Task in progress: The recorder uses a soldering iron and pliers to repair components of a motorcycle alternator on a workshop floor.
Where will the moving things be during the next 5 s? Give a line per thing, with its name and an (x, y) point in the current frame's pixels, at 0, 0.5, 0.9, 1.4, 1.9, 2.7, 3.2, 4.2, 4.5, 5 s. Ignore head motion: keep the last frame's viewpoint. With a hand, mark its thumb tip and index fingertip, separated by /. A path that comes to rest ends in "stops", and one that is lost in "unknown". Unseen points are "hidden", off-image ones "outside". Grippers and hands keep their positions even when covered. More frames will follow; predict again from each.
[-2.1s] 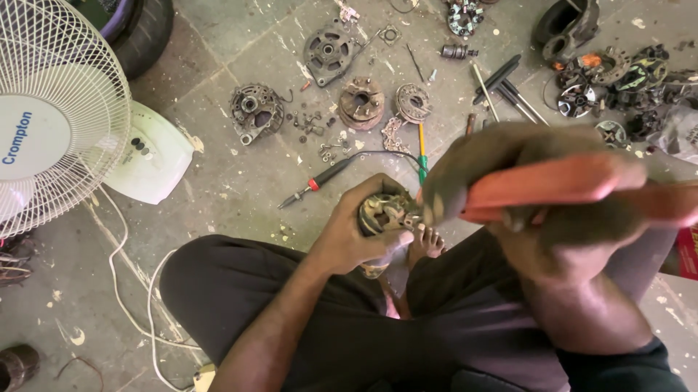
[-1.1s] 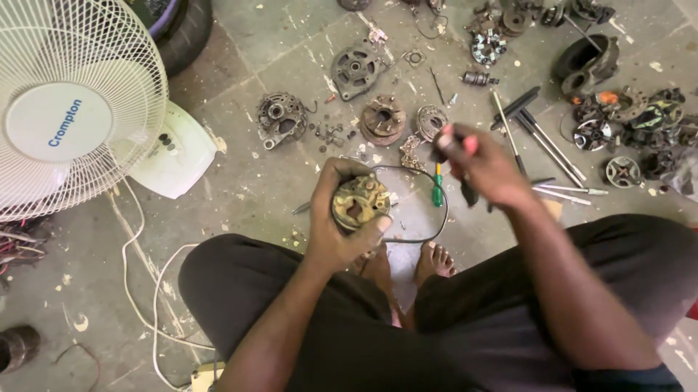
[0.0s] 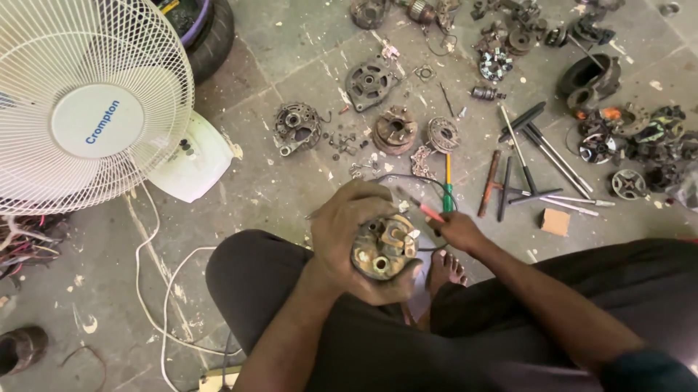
red-handled pliers: (423, 209) (479, 245) (459, 267) (460, 265) (463, 269) (460, 278) (467, 286) (464, 209) (469, 186) (499, 179)
cylindrical metal motor body: (383, 249) (362, 232) (373, 243) (374, 243) (378, 245) (384, 249) (385, 249) (377, 223) (365, 200) (369, 199)
round metal end cap: (385, 247) (363, 229) (374, 240) (375, 240) (379, 243) (385, 247) (386, 247) (379, 220) (365, 196) (371, 195)
left hand: (416, 257)/(386, 204) (392, 240)/(364, 196) (399, 250)/(374, 208) (399, 250)/(377, 209) (405, 260)/(387, 209) (408, 262)/(388, 217) (409, 266)/(392, 216) (396, 227)/(376, 193) (389, 204)/(362, 176) (394, 203)/(373, 174)
right hand: (431, 222)/(439, 228) (481, 286)/(473, 274) (472, 310)/(458, 286) (476, 309)/(462, 285) (473, 315)/(468, 304) (472, 326)/(456, 309) (488, 333)/(479, 341) (472, 239)/(474, 234) (479, 200)/(491, 201) (501, 181)/(512, 192)

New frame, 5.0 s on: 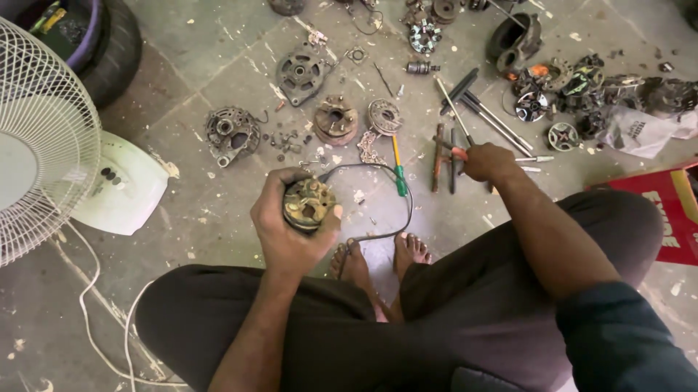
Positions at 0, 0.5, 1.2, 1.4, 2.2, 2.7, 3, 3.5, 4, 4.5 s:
red-handled pliers: (456, 152) (428, 122) (418, 202) (458, 212) (468, 226) (478, 230) (487, 244) (510, 142) (390, 189) (394, 195)
cylindrical metal motor body: (308, 207) (324, 235) (305, 255) (316, 266) (360, 272) (369, 276) (389, 286) (350, 279) (332, 257) (356, 252)
round metal end cap: (309, 203) (325, 231) (304, 234) (319, 250) (369, 246) (383, 246) (405, 262) (355, 268) (334, 250) (361, 247)
left hand: (335, 207)/(307, 179) (357, 231)/(315, 199) (308, 259)/(323, 213) (328, 279)/(337, 235) (370, 262)/(383, 226) (386, 271)/(402, 235) (405, 285)/(411, 240) (369, 317)/(373, 247) (304, 268)/(330, 213) (333, 250)/(341, 186)
right hand: (457, 155)/(471, 163) (432, 147)/(441, 137) (435, 220)/(418, 197) (485, 221)/(465, 192) (531, 224)/(516, 198) (535, 222)/(523, 199) (540, 213)/(540, 198) (523, 190)/(515, 155) (380, 268)/(375, 203) (379, 275)/(376, 206)

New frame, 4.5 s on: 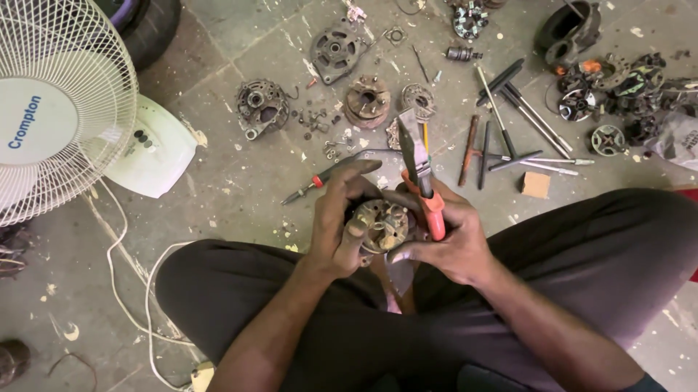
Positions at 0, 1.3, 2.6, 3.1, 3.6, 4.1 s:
red-handled pliers: (421, 176) (488, 125) (478, 134) (461, 162) (450, 163) (433, 176)
cylindrical metal motor body: (380, 229) (332, 209) (338, 208) (327, 187) (381, 211) (367, 195)
round metal end cap: (384, 225) (489, 152) (490, 160) (445, 176) (433, 184) (423, 191)
left hand: (359, 222)/(369, 161) (298, 194)/(342, 172) (303, 195)/(346, 174) (281, 152)/(332, 154) (388, 179)/(398, 185) (365, 165)/(369, 167)
right hand: (399, 256)/(402, 186) (521, 160)/(474, 133) (538, 153)/(467, 140) (432, 179)/(440, 177) (425, 187)/(435, 177) (418, 202)/(426, 183)

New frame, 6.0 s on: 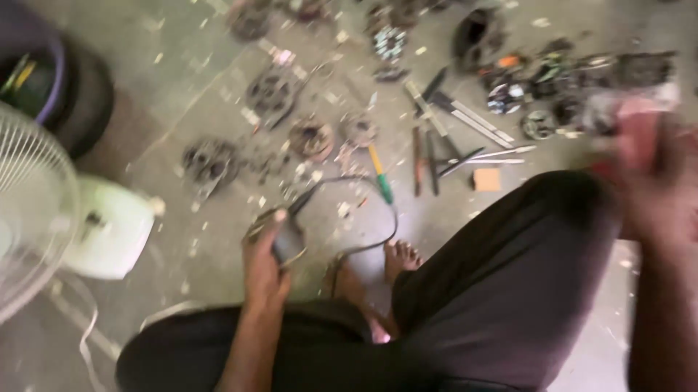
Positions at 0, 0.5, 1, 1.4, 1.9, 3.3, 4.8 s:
red-handled pliers: (638, 131) (519, 200) (432, 251) stops
cylindrical metal motor body: (282, 236) (282, 238) (281, 242) (293, 240) (273, 241) (227, 242) (250, 244)
left hand: (277, 218)/(280, 213) (305, 227)/(291, 216) (309, 234)/(293, 220) (331, 240)/(303, 220) (307, 232)/(281, 217) (266, 235)/(232, 218) (293, 249)/(247, 217)

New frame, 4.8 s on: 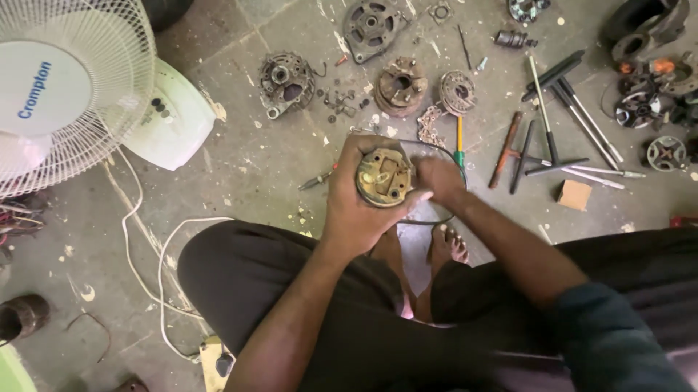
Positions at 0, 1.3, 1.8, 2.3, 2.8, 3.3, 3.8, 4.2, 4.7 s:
cylindrical metal motor body: (384, 179) (421, 207) (418, 203) (424, 198) (385, 198) (262, 164) (291, 160) (273, 154) (289, 161)
soldering iron with red collar: (330, 172) (330, 172) (330, 172) (330, 172) (330, 172) (330, 172) (354, 156) (361, 150) (609, 135)
left hand: (426, 197)/(391, 148) (440, 221)/(405, 125) (439, 223)/(409, 133) (451, 223)/(414, 125) (379, 160)/(397, 134) (193, 144)/(251, 125) (232, 135)/(289, 131) (203, 144)/(263, 124) (303, 140)/(285, 128)
right hand: (412, 176)/(412, 169) (433, 238)/(432, 173) (434, 236)/(432, 172) (422, 223)/(422, 171) (403, 204)/(377, 142) (390, 160)/(385, 162) (356, 158)/(371, 169) (404, 128)/(391, 136) (678, 66)/(605, 87)

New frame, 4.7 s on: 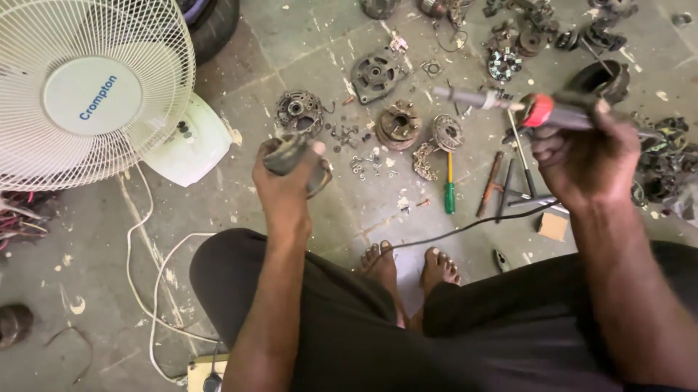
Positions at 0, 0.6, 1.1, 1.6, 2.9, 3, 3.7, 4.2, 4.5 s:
cylindrical metal motor body: (297, 163) (369, 187) (368, 178) (377, 182) (381, 184) (382, 182) (381, 182) (377, 180) (375, 179)
soldering iron with red collar: (537, 110) (560, 200) (541, 202) (535, 211) (514, 213) (514, 215) (504, 218) (497, 210) (488, 204)
left hand: (312, 145)/(295, 136) (405, 189)/(365, 157) (385, 183)/(353, 147) (391, 186)/(375, 151) (386, 182)/(379, 149) (386, 183)/(380, 149) (386, 186)/(381, 148) (375, 191)/(376, 149) (372, 186)/(373, 149)
right hand: (603, 104)/(553, 118) (616, 222)/(582, 205) (594, 226)/(594, 199) (576, 230)/(583, 208) (559, 247)/(546, 227) (550, 251)/(536, 231) (534, 248)/(527, 238) (521, 255)/(518, 229) (516, 246)/(513, 225)

